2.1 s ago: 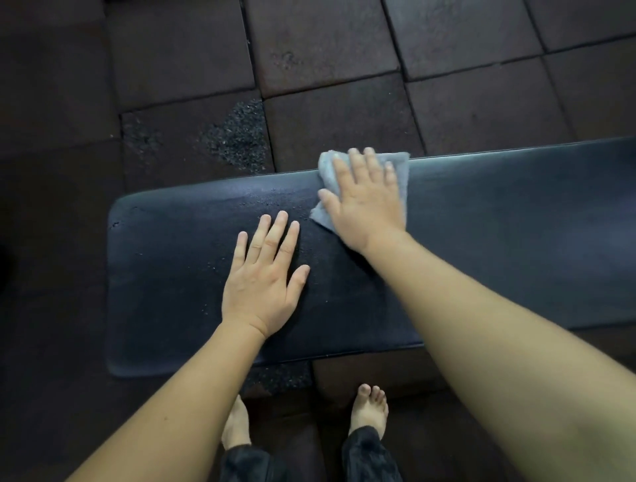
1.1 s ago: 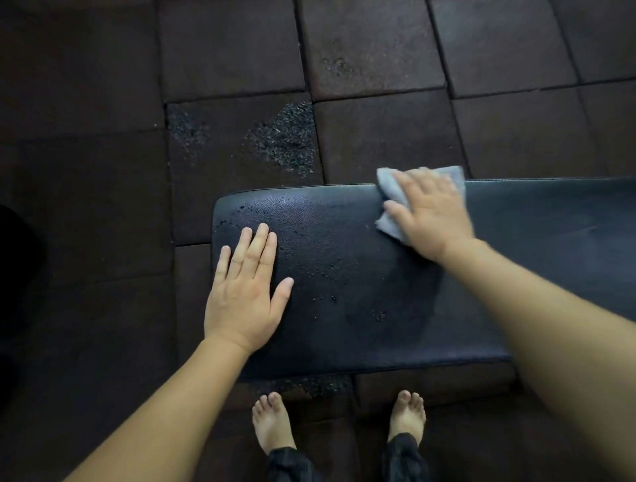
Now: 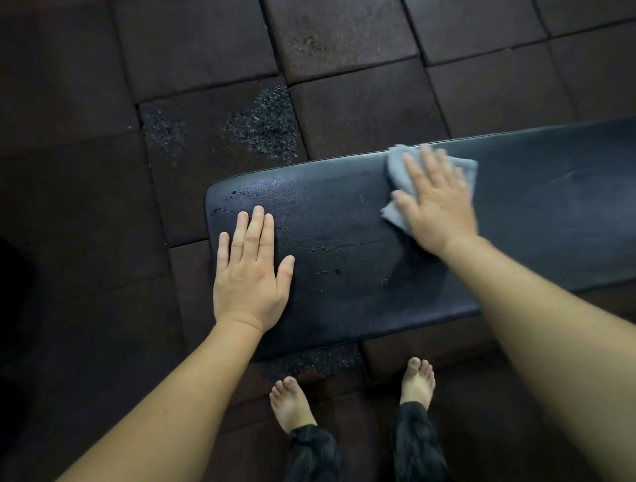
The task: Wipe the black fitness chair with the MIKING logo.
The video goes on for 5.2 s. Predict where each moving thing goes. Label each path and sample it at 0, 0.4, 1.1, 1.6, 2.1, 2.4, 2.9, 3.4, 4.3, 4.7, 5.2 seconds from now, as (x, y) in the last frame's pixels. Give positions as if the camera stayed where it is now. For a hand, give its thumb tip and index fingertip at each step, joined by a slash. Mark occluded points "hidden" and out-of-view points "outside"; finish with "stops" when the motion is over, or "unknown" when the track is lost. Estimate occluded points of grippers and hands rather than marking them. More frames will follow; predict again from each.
gray-blue cleaning cloth: (430, 189) (361, 207) (396, 278) (400, 295) (398, 280) (324, 278) (254, 269) (248, 265) (242, 239) (250, 205) (259, 272)
left hand: (284, 255)/(261, 217) (283, 255)/(260, 216) (284, 255)/(260, 216) (284, 255)/(260, 216) (286, 255)/(262, 215) (238, 261)/(213, 218) (212, 284)/(207, 239) (218, 312)/(209, 247) (222, 331)/(211, 256) stops
right hand: (394, 192)/(405, 156) (326, 215)/(336, 174) (365, 287)/(372, 243) (363, 300)/(382, 258) (360, 282)/(378, 242) (292, 286)/(298, 242) (226, 289)/(225, 243) (217, 283)/(219, 237) (212, 248)/(209, 209) (217, 207)/(220, 171) (228, 277)/(228, 238)

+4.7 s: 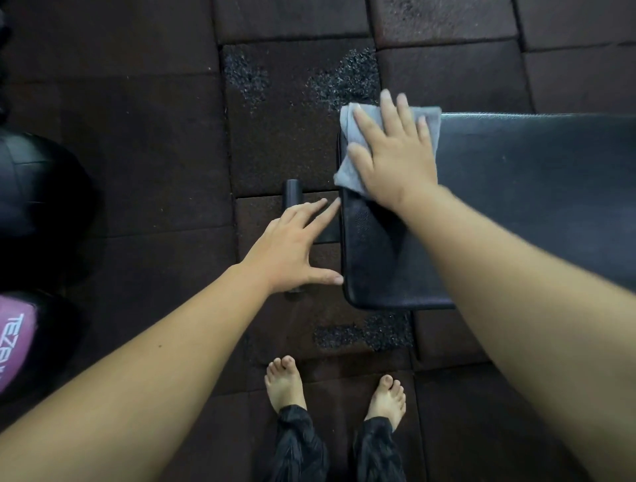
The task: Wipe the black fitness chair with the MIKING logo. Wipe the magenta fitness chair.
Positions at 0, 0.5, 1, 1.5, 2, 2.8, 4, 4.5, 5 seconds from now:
gray-blue cleaning cloth: (388, 149) (393, 219) (494, 144) (503, 163) (455, 244) (385, 198) (432, 252) (465, 244) hidden
left hand: (344, 277)/(334, 197) (344, 278)/(334, 197) (344, 279)/(335, 198) (346, 277)/(334, 200) (345, 279)/(333, 199) (344, 279)/(332, 197) (340, 280)/(335, 201) (369, 308)/(359, 185) unknown
right hand: (356, 145)/(360, 109) (361, 219)/(362, 180) (462, 132)/(477, 107) (467, 156)/(477, 122) (424, 246)/(426, 206) (353, 208)/(352, 167) (400, 249)/(412, 216) (469, 252)/(464, 198) unknown

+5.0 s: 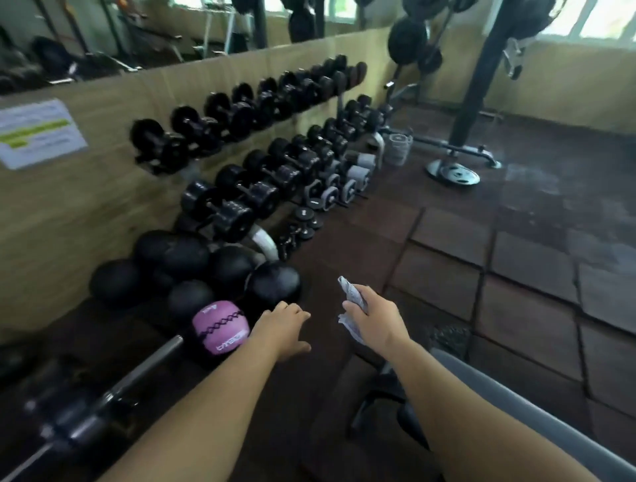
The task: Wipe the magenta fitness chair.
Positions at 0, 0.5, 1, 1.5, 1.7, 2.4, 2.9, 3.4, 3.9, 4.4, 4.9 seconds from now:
gray-blue cleaning cloth: (352, 306) (92, 301) outside outside hidden hidden hidden hidden hidden hidden hidden
left hand: (311, 345)/(309, 308) (94, 373)/(82, 343) outside outside unknown
right hand: (348, 302)/(346, 293) (89, 301)/(83, 296) outside outside unknown

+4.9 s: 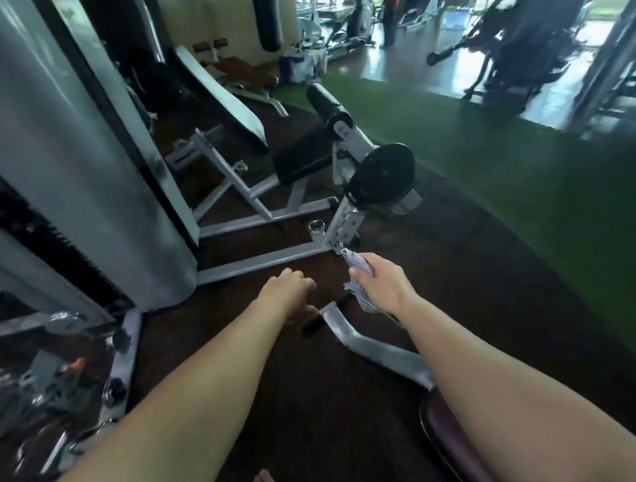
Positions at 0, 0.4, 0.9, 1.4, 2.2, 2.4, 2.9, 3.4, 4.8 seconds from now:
gray-blue cleaning cloth: (359, 276) (407, 225) (519, 264) (563, 386) (503, 441) (520, 464) (516, 472) (502, 453) (507, 480)
left hand: (317, 310)/(313, 284) (363, 240)/(370, 225) (466, 253)/(489, 247) (527, 323)/(563, 340) (524, 411)/(565, 432) (523, 414)/(563, 431) stops
right hand: (354, 270)/(350, 265) (405, 216)/(407, 214) (524, 254)/(527, 254) (572, 378)/(586, 394) (505, 423)/(530, 463) (531, 448)/outside (539, 459)/outside (521, 440)/outside (529, 469)/outside

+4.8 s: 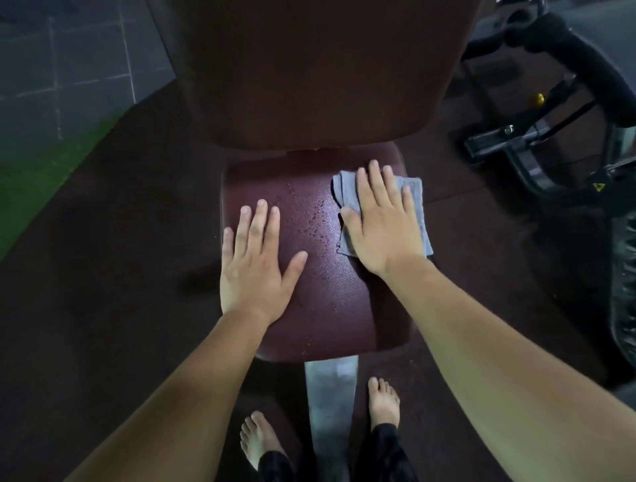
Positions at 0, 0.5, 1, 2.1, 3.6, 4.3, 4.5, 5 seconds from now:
gray-blue cleaning cloth: (383, 215) (385, 189) (256, 190) (258, 202) (290, 251) (305, 285) (295, 312) (302, 307)
left hand: (297, 250)/(268, 209) (277, 256)/(240, 210) (230, 284)/(211, 241) (245, 342)/(216, 267) (242, 345)/(218, 273) stops
right hand: (351, 206)/(368, 172) (355, 177)/(377, 153) (216, 187)/(232, 152) (224, 198)/(231, 161) (257, 251)/(256, 212) (272, 280)/(291, 237) (265, 318)/(267, 275) (263, 312)/(270, 266)

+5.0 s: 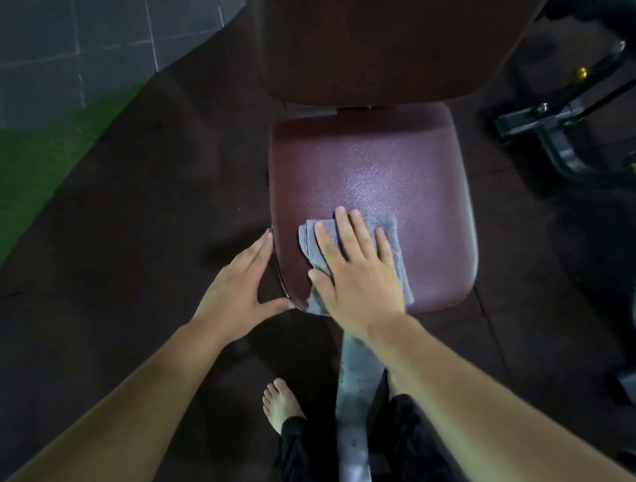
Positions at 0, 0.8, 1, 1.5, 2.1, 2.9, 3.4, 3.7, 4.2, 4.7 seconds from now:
gray-blue cleaning cloth: (355, 264) (414, 138) (421, 195) (436, 151) (433, 191) (311, 160) (313, 171) (306, 152) (308, 168) (317, 207)
right hand: (316, 267)/(322, 223) (381, 128)/(390, 105) (385, 194)/(393, 153) (409, 151)/(418, 119) (398, 184)/(415, 146) (273, 160)/(289, 121) (275, 169)/(284, 129) (272, 157)/(274, 122) (272, 174)/(274, 135) (282, 216)/(280, 178)

